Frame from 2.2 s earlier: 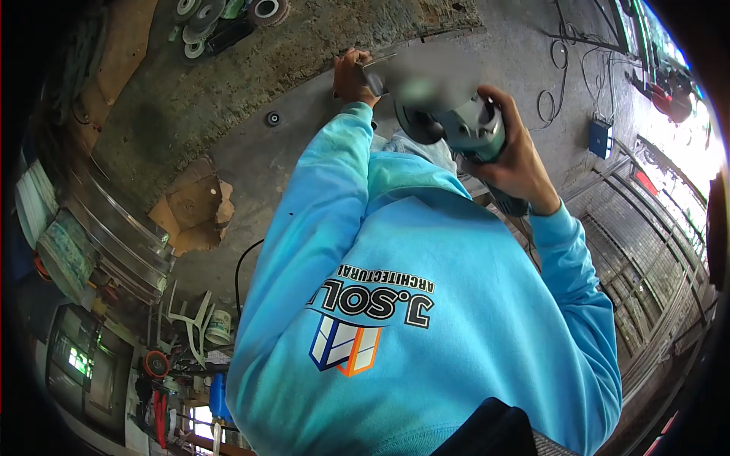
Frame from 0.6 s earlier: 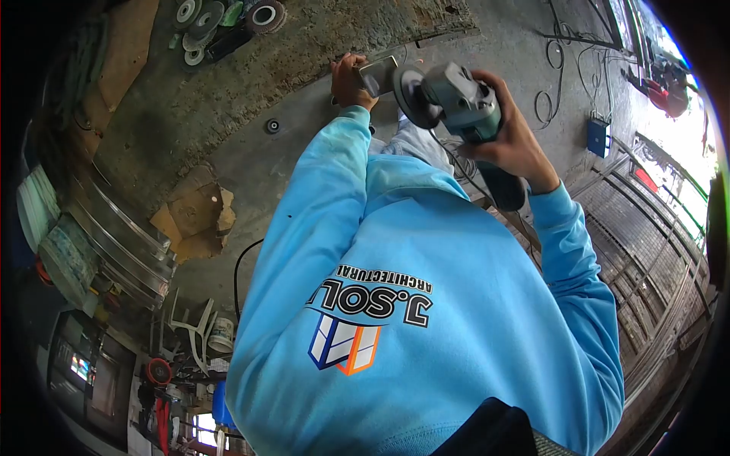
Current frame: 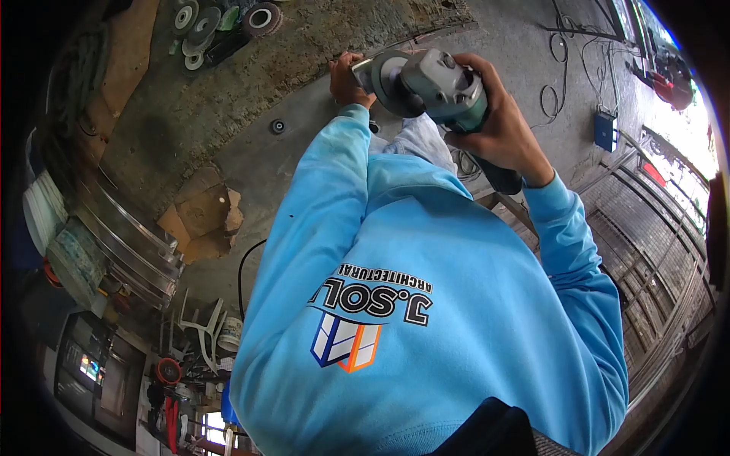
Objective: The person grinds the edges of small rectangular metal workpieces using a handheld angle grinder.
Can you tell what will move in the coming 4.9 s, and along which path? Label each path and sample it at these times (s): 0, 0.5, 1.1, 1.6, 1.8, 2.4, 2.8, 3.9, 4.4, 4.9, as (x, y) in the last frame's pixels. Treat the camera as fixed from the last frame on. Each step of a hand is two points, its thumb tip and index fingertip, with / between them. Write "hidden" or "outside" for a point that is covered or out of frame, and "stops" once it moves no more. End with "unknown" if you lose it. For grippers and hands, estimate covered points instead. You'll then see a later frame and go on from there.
teal and grey angle grinder: (447, 93) (454, 116) (468, 126) (500, 133) (497, 135) (478, 130) (475, 108) (480, 127) (485, 137) (477, 109)
rectangular steel tube: (367, 74) (377, 73) (377, 71) (385, 79) (392, 76) (404, 73) (394, 74) (408, 76) (404, 77) (392, 75)
left hand: (379, 75)/(357, 58) (378, 72)/(356, 56) (380, 82)/(364, 58) (393, 76)/(366, 61) (403, 74)/(371, 53) (408, 72)/(391, 53) stops
right hand: (452, 134)/(456, 57) (464, 152)/(468, 82) (477, 163)/(482, 96) (493, 167)/(520, 112) (486, 170)/(517, 114) (476, 170)/(497, 103) (476, 147)/(495, 79) (476, 165)/(496, 101) (477, 175)/(497, 109) (469, 150)/(493, 84)

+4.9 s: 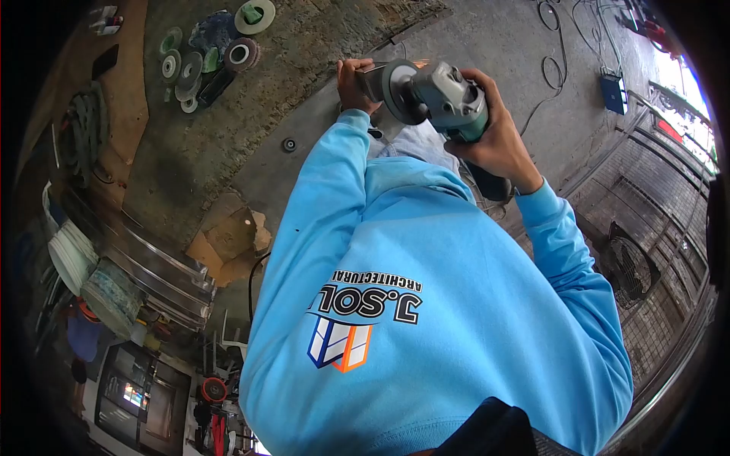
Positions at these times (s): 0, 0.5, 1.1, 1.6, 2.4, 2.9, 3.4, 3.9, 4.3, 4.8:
teal and grey angle grinder: (449, 101) (448, 105) (501, 130) (527, 85) (515, 42) (513, 72) (530, 67) (511, 50) (508, 63) (478, 86)
rectangular steel tube: (373, 82) (370, 81) (385, 79) (393, 73) (363, 78) (380, 64) (399, 66) (374, 67) (371, 59) (363, 55)
left hand: (391, 79)/(368, 65) (394, 83)/(367, 63) (387, 79)/(365, 62) (397, 77)/(370, 66) (386, 74)/(348, 82) (390, 67)/(361, 75) (386, 81)/(369, 81) (366, 88)/(353, 80) (382, 83)/(366, 78) (375, 62)/(343, 57)
right hand: (451, 145)/(459, 73) (453, 145)/(460, 73) (492, 165)/(511, 104) (526, 120)/(531, 59) (519, 82)/(520, 17) (522, 113)/(522, 47) (537, 106)/(535, 44) (519, 88)/(519, 27) (512, 109)/(529, 38) (486, 128)/(486, 54)

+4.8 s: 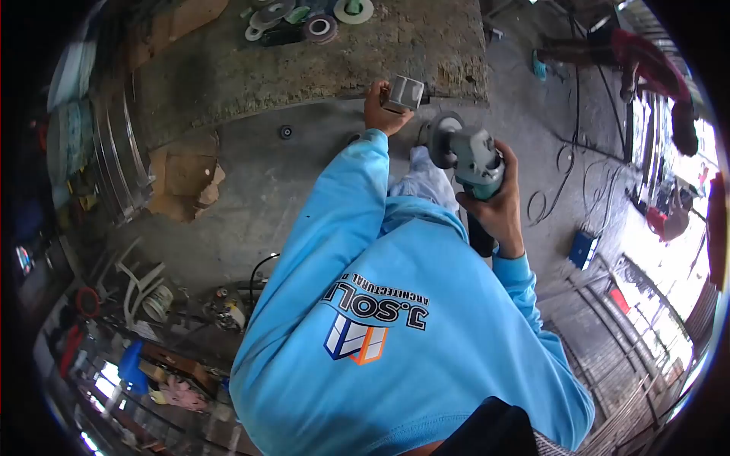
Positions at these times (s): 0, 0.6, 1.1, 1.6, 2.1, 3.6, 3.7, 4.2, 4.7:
teal and grey angle grinder: (476, 160) (456, 131) (451, 147) (452, 143) (456, 128) (448, 155) (443, 161) (449, 151) (456, 141)
rectangular steel tube: (404, 95) (399, 95) (404, 96) (404, 97) (398, 96) (400, 104) (400, 104) (390, 104) (389, 103)
left hand: (408, 106)/(388, 86) (416, 105)/(391, 86) (414, 109)/(389, 88) (408, 104)/(388, 86) (408, 105)/(387, 85) (415, 108)/(379, 92) (411, 105)/(378, 93) (403, 120)/(377, 103) (404, 110)/(378, 95)
right hand: (463, 194)/(496, 141) (446, 166)/(472, 108) (444, 186)/(467, 125) (447, 181)/(469, 118) (444, 164)/(470, 106) (436, 187)/(467, 133) (432, 194)/(461, 138) (434, 185)/(462, 131) (441, 175)/(469, 124)

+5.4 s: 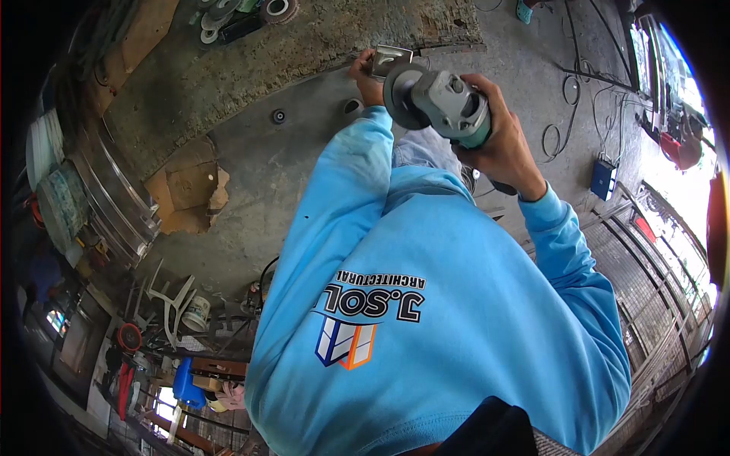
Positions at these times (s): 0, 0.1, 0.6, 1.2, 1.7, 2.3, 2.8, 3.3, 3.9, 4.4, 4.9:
teal and grey angle grinder: (449, 108) (453, 94) (455, 119) (461, 132) (485, 134) (455, 133) (459, 126) (465, 114) (487, 142) (461, 142) (470, 133)
rectangular steel tube: (390, 60) (384, 61) (391, 62) (386, 62) (395, 80) (403, 68) (404, 68) (398, 68) (408, 74) stops
left hand: (375, 62)/(364, 53) (373, 60)/(369, 53) (401, 67)/(362, 56) (395, 65)/(359, 54) (409, 85)/(376, 64) (416, 75)/(377, 53) (413, 72)/(380, 52) (420, 77)/(385, 51) (412, 82)/(387, 62) (405, 77)/(392, 64) (403, 69)/(393, 63)
right hand: (456, 147)/(461, 78) (459, 134)/(468, 66) (452, 162)/(467, 91) (457, 172)/(473, 106) (476, 171)/(498, 115) (448, 170)/(471, 110) (448, 164)/(473, 105) (454, 151)/(482, 93) (476, 174)/(504, 124) (455, 173)/(483, 120) (461, 166)/(489, 113)

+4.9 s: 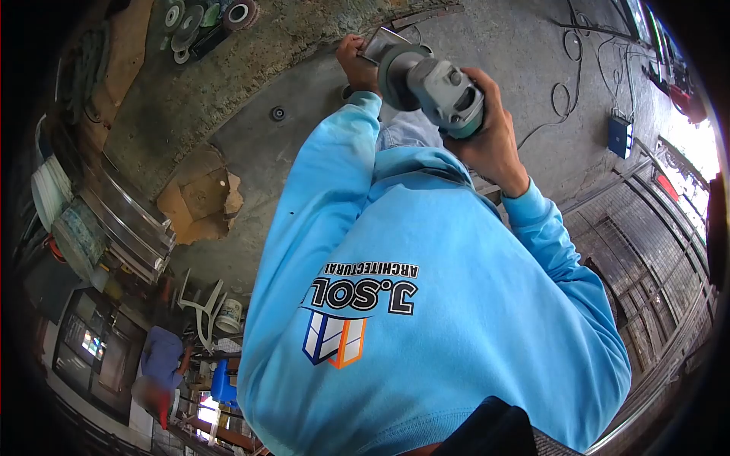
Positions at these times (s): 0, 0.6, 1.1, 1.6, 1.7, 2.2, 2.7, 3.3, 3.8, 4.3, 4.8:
teal and grey angle grinder: (445, 96) (448, 93) (443, 104) (441, 101) (447, 90) (469, 102) (435, 108) (434, 113) (437, 96) (433, 108) (442, 72)
rectangular steel tube: (379, 47) (378, 47) (373, 53) (351, 60) (348, 60) (358, 52) (370, 47) stops
left hand: (376, 44)/(363, 41) (391, 51)/(363, 40) (386, 57)/(361, 38) (373, 72)/(362, 57) (376, 70)/(353, 50) (383, 54)/(355, 35) (390, 58)/(353, 33) (389, 61)/(354, 33) (391, 59)/(352, 32) (389, 64)/(357, 34) (388, 58)/(354, 32)
right hand: (444, 134)/(460, 70) (449, 130)/(467, 65) (442, 136)/(461, 78) (436, 130)/(461, 75) (439, 122)/(468, 69) (457, 132)/(483, 80) (429, 143)/(448, 79) (435, 151)/(443, 84) (432, 138)/(445, 70) (441, 142)/(439, 73) (452, 108)/(452, 42)

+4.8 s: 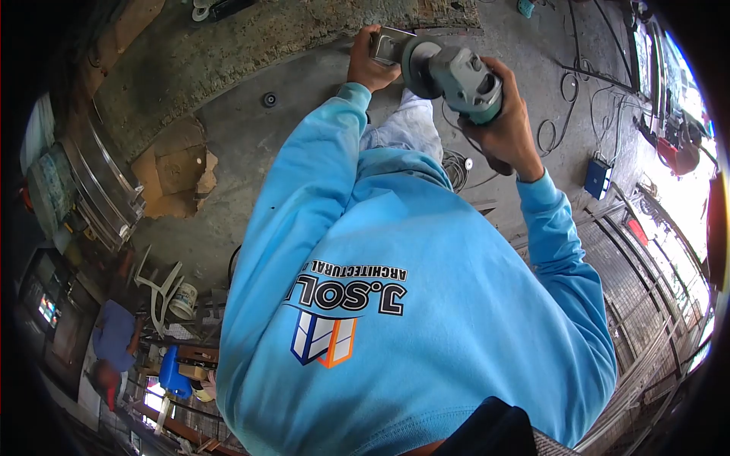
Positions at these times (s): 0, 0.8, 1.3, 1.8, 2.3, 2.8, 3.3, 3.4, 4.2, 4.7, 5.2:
teal and grey angle grinder: (464, 84) (454, 100) (466, 117) (469, 127) (462, 105) (462, 98) (462, 102) (446, 118) (485, 135) (460, 109) (462, 104)
left hand: (405, 62)/(380, 30) (409, 60)/(380, 28) (411, 64)/(385, 33) (417, 59)/(384, 35) (422, 60)/(383, 34) (421, 58)/(383, 31) (418, 58)/(381, 35) (411, 56)/(378, 36) (407, 61)/(389, 34) (416, 58)/(385, 32) (418, 59)/(390, 32)
right hand: (465, 120)/(481, 60) (465, 133)/(469, 68) (471, 155)/(482, 91) (460, 159)/(492, 104) (453, 137)/(486, 82) (457, 135)/(486, 77) (461, 135)/(491, 78) (450, 155)/(476, 96) (468, 164)/(508, 117) (453, 145)/(486, 90) (452, 141)/(485, 85)

